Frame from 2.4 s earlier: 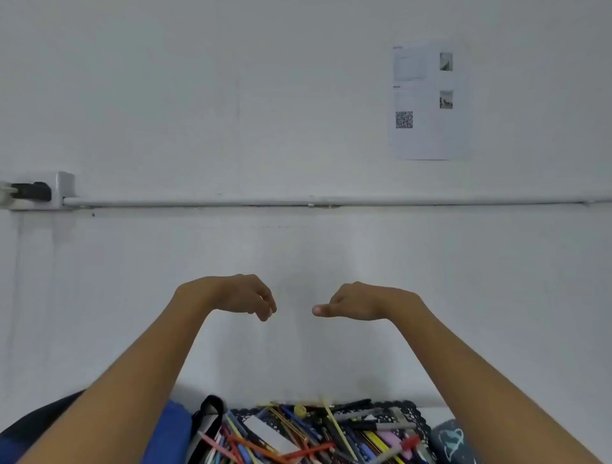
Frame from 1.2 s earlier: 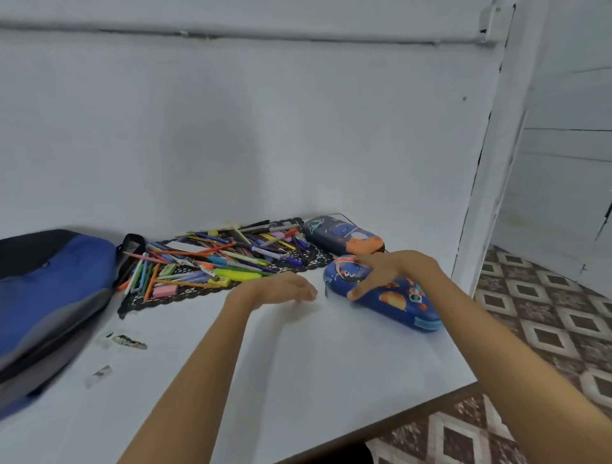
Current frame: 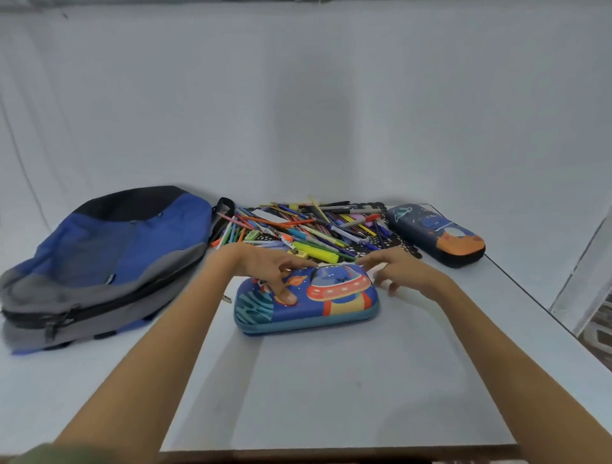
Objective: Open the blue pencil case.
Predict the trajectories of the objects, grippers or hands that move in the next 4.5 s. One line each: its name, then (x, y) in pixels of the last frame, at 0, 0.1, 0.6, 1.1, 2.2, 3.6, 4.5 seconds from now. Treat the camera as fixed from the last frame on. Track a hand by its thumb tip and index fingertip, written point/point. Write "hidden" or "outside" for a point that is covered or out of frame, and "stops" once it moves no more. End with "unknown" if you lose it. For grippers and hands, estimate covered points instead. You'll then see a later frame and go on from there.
left hand: (296, 301)/(314, 265) (296, 301)/(314, 266) (330, 310)/(324, 262) (328, 311)/(322, 265) (332, 312)/(328, 274) (274, 327)/(261, 331) (267, 267)/(272, 255)
right hand: (382, 278)/(356, 266) (381, 282)/(346, 267) (359, 273)/(350, 275) (383, 282)/(369, 279) (358, 327)/(343, 286) (347, 326)/(336, 287) (346, 323)/(334, 288)

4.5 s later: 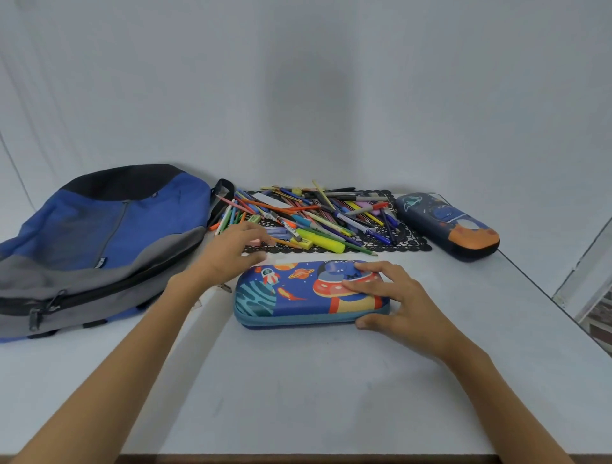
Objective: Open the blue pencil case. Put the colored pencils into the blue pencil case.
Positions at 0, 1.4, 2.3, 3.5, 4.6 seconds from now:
blue space-print pencil case: (312, 293) (320, 332) (315, 325) stops
bunch of orange, green, purple and pink colored pencils: hidden hidden hidden (368, 210) (332, 199)
left hand: (270, 255)/(276, 243) (261, 275)/(260, 259) (219, 301)/(225, 267) stops
right hand: (355, 318)/(343, 281) (364, 269)/(349, 259) (355, 240)/(351, 236) (369, 217)/(361, 224) (322, 202)/(327, 206)

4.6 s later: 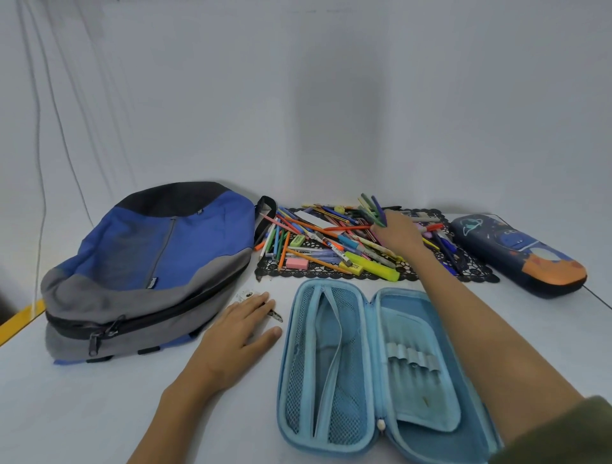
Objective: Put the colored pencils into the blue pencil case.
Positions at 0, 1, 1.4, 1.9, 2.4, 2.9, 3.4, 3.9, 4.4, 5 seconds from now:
bunch of orange, green, purple and pink colored pencils: (383, 221) (379, 233) (381, 230) (373, 234) (333, 238) (321, 232) (300, 243) (314, 233) (332, 212) (314, 216)
left hand: (277, 330)/(276, 295) (279, 329)/(277, 295) (278, 328)/(276, 295) (278, 328)/(276, 294) (278, 329)/(276, 296) (277, 329)/(276, 296) (277, 327)/(275, 294) (279, 326)/(275, 293) (271, 265)/(280, 246) (299, 246)/(309, 228)
right hand: (373, 224)/(378, 228) (365, 235)/(378, 236) (369, 231)/(381, 234) (365, 233)/(375, 228) (316, 245)/(329, 243) (309, 235)/(319, 238) (280, 246)/(295, 240) (302, 228)/(302, 232) (322, 180)/(326, 195) (284, 217)/(288, 228)

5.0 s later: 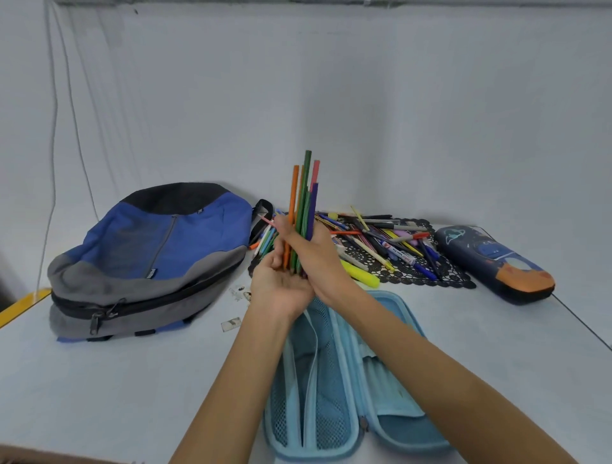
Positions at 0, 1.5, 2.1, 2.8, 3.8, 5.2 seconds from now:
blue space-print pencil case: (352, 368) (356, 357) stops
bunch of orange, green, purple and pink colored pencils: (302, 216) (326, 269) (311, 311) (301, 323) (304, 336) (305, 351)
left hand: (289, 243)/(298, 227) (295, 316)/(295, 296) (291, 305)/(289, 307) (288, 303)/(288, 306) (287, 301)/(284, 310) (316, 325)/(308, 290)
right hand: (275, 215)/(278, 226) (312, 255)/(306, 264) (302, 275)/(300, 282) (298, 289)/(285, 298) (301, 284)/(299, 277) (315, 313)/(305, 282)

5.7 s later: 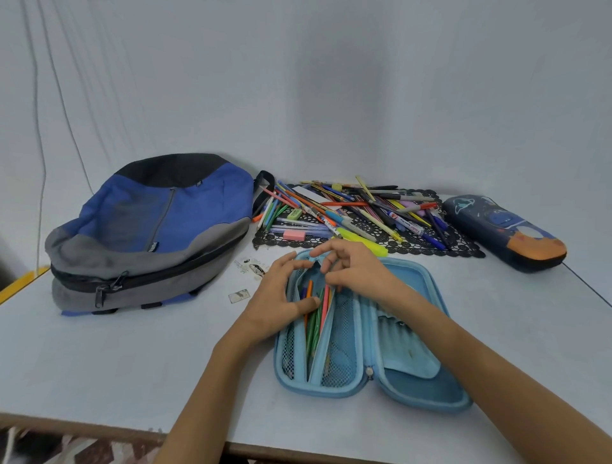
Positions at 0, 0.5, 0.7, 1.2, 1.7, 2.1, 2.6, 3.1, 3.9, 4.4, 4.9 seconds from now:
bunch of red, white, blue and green colored pencils: hidden hidden hidden hidden (282, 217) (283, 209) (290, 196) (286, 198) (283, 210) (310, 190) (302, 199)
left hand: (321, 299)/(316, 265) (320, 289)/(308, 255) (273, 278)/(265, 256) (271, 283)/(263, 257) stops
right hand: (326, 280)/(311, 258) (322, 282)/(310, 258) (319, 256)/(309, 248) (277, 205)/(277, 214) (281, 209)/(284, 205) (274, 209)/(283, 208) (283, 197)/(284, 197) (278, 193)/(273, 201) (267, 210)/(279, 212) (298, 188)/(302, 192) (300, 200)/(305, 193)

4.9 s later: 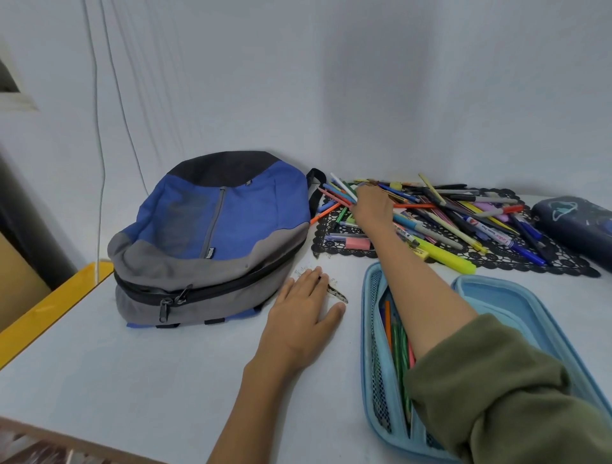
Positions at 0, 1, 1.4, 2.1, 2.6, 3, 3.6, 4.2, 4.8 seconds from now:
bunch of red, white, blue and green colored pencils: (361, 201) (418, 168) (417, 211) (434, 217) (442, 220) (417, 263) (409, 303) (396, 336) (392, 332)
left hand: (340, 300)/(327, 263) (327, 247)/(329, 230) (394, 248)/(415, 235) (415, 262)/(435, 254) (388, 256)/(413, 247) (389, 304)/(372, 295) (369, 293)/(369, 300) stops
right hand: (360, 201)/(364, 194) (395, 142)/(402, 172) (394, 198)/(373, 205) (401, 193)/(431, 243) (407, 194)/(417, 242) (397, 217)/(400, 250) (397, 259)/(391, 270) (412, 285)/(390, 300) (380, 294)/(385, 249)

